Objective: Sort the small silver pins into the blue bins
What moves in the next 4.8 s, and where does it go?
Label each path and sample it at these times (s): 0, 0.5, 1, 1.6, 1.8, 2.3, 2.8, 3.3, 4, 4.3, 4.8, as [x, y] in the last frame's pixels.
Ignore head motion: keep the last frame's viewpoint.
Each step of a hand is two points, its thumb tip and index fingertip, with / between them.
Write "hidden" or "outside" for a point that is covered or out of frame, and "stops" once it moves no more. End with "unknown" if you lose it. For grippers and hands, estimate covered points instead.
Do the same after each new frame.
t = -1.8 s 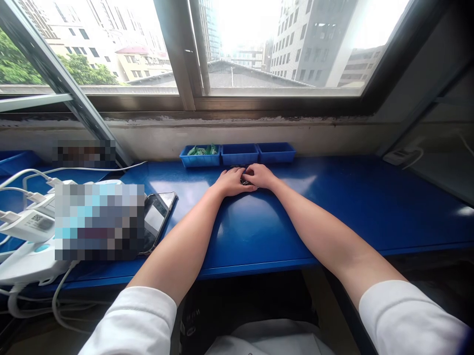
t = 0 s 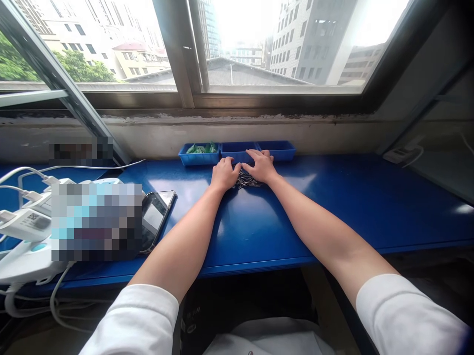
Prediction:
small silver pin: [245, 152] [254, 147] hidden hidden hidden hidden hidden hidden hidden hidden hidden
small silver pin: hidden hidden hidden hidden hidden hidden hidden [246, 161] [245, 163] [260, 145] [261, 145]
left hand: [239, 164]/[235, 161] [239, 165]/[235, 159] [242, 168]/[237, 162] [257, 190]/[250, 172] [257, 187]/[249, 172] [254, 182]/[244, 167] [253, 184]/[244, 168] [248, 168]/[249, 166] [241, 164]/[243, 165] [239, 165]/[237, 163] [242, 168]/[238, 167]
right hand: [243, 164]/[246, 152] [246, 168]/[251, 150] [247, 165]/[251, 147] [246, 171]/[246, 173] [245, 169]/[245, 172] [252, 170]/[256, 168] [249, 169]/[250, 172] [243, 162]/[247, 162] [250, 161]/[249, 165] [257, 160]/[259, 148] [256, 165]/[260, 150]

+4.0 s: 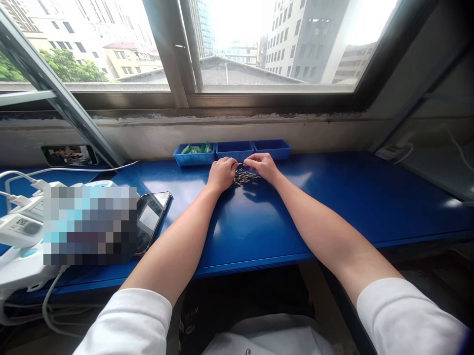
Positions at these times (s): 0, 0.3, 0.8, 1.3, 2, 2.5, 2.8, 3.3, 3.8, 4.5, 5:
small silver pin: [241, 163] [255, 144] [257, 144] hidden hidden hidden hidden hidden hidden hidden hidden
small silver pin: hidden hidden hidden hidden hidden [241, 164] [240, 162] [240, 162] [248, 147] hidden hidden
left hand: [236, 163]/[238, 165] [235, 164]/[232, 163] [238, 168]/[234, 166] [240, 169]/[234, 167] [249, 183]/[241, 169] [248, 181]/[242, 168] [241, 168]/[242, 165] [234, 164]/[238, 166] [239, 165]/[234, 160] [241, 170]/[235, 165] [247, 176]/[238, 166]
right hand: [245, 161]/[244, 164] [252, 159]/[254, 148] [251, 164]/[256, 149] [255, 164]/[262, 147] [242, 170]/[243, 172] [241, 165]/[241, 169] [239, 163]/[242, 164] [243, 157]/[245, 164] [251, 156]/[250, 151] [256, 166]/[260, 148] [259, 163]/[267, 147]

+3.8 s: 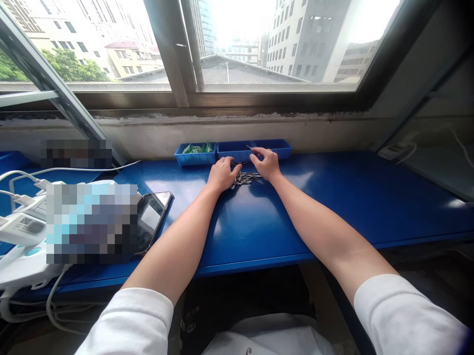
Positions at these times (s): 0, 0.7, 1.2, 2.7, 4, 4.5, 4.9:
small silver pin: hidden hidden hidden [244, 160] [255, 144] hidden hidden
left hand: [240, 165]/[235, 160] [242, 170]/[236, 165] [248, 175]/[240, 166] [243, 167]/[243, 164] [243, 168]/[236, 163] [251, 184]/[244, 168] [249, 180]/[242, 169]
right hand: [252, 155]/[251, 151] [257, 166]/[261, 148] [260, 163]/[268, 147] [245, 157]/[251, 169] [259, 152]/[258, 148] [259, 165]/[264, 147] [254, 162]/[253, 154]

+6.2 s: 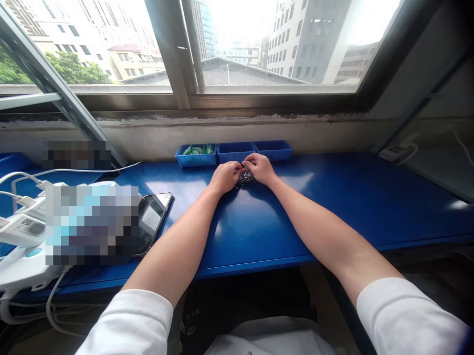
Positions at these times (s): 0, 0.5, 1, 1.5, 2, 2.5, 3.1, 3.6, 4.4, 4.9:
small silver pin: [242, 164] [240, 165] [252, 146] hidden hidden hidden hidden hidden hidden hidden
small silver pin: hidden hidden hidden hidden hidden hidden [244, 163] [239, 170] [242, 153] hidden
left hand: [243, 170]/[243, 171] [234, 167]/[238, 169] [243, 168]/[237, 165] [250, 179]/[241, 170] [249, 182]/[241, 169] [249, 182]/[242, 171] [247, 176]/[241, 165] [244, 170]/[248, 168] [245, 173]/[237, 166] [249, 182]/[241, 174]
right hand: [242, 162]/[244, 163] [242, 162]/[244, 167] [256, 155]/[255, 150] [258, 164]/[264, 149] [244, 175]/[245, 173] [243, 173]/[246, 175] [246, 163]/[248, 164] [241, 170]/[243, 157] [242, 167]/[242, 154] [237, 166]/[243, 152]

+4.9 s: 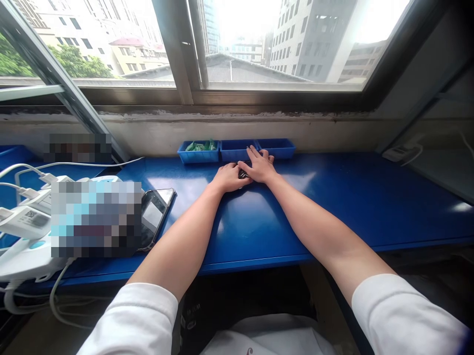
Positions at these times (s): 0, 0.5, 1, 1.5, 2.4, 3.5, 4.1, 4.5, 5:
left hand: [252, 179]/[244, 172] [254, 183]/[246, 169] [251, 177]/[245, 169] [251, 177]/[247, 171] [243, 165]/[245, 168] [254, 182]/[244, 166] [253, 179]/[244, 166] [250, 176]/[244, 168] [248, 175]/[247, 172]
right hand: [240, 163]/[246, 149] [248, 163]/[249, 158] [246, 171]/[248, 174] [246, 171]/[246, 173] [247, 158]/[248, 159] [257, 165]/[264, 147] [261, 161]/[272, 148] [255, 162]/[257, 163] [249, 172]/[247, 173]

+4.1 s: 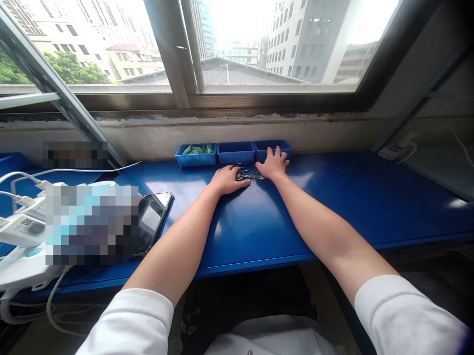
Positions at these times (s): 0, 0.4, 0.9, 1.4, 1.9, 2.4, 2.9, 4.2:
small silver pin: hidden hidden hidden [243, 165] [241, 160] [243, 161] [265, 143] hidden
left hand: [250, 181]/[241, 168] [247, 178]/[241, 170] [245, 177]/[244, 174] [245, 176]/[244, 170] [245, 168]/[245, 166] [240, 164]/[241, 165] [249, 177]/[239, 167] [245, 177]/[242, 174]
right hand: [257, 163]/[269, 149] [252, 164]/[254, 165] [246, 174]/[245, 175] [245, 167]/[243, 169] [242, 159]/[244, 158] [246, 153]/[245, 162] [259, 162]/[263, 147] [245, 171]/[245, 173]

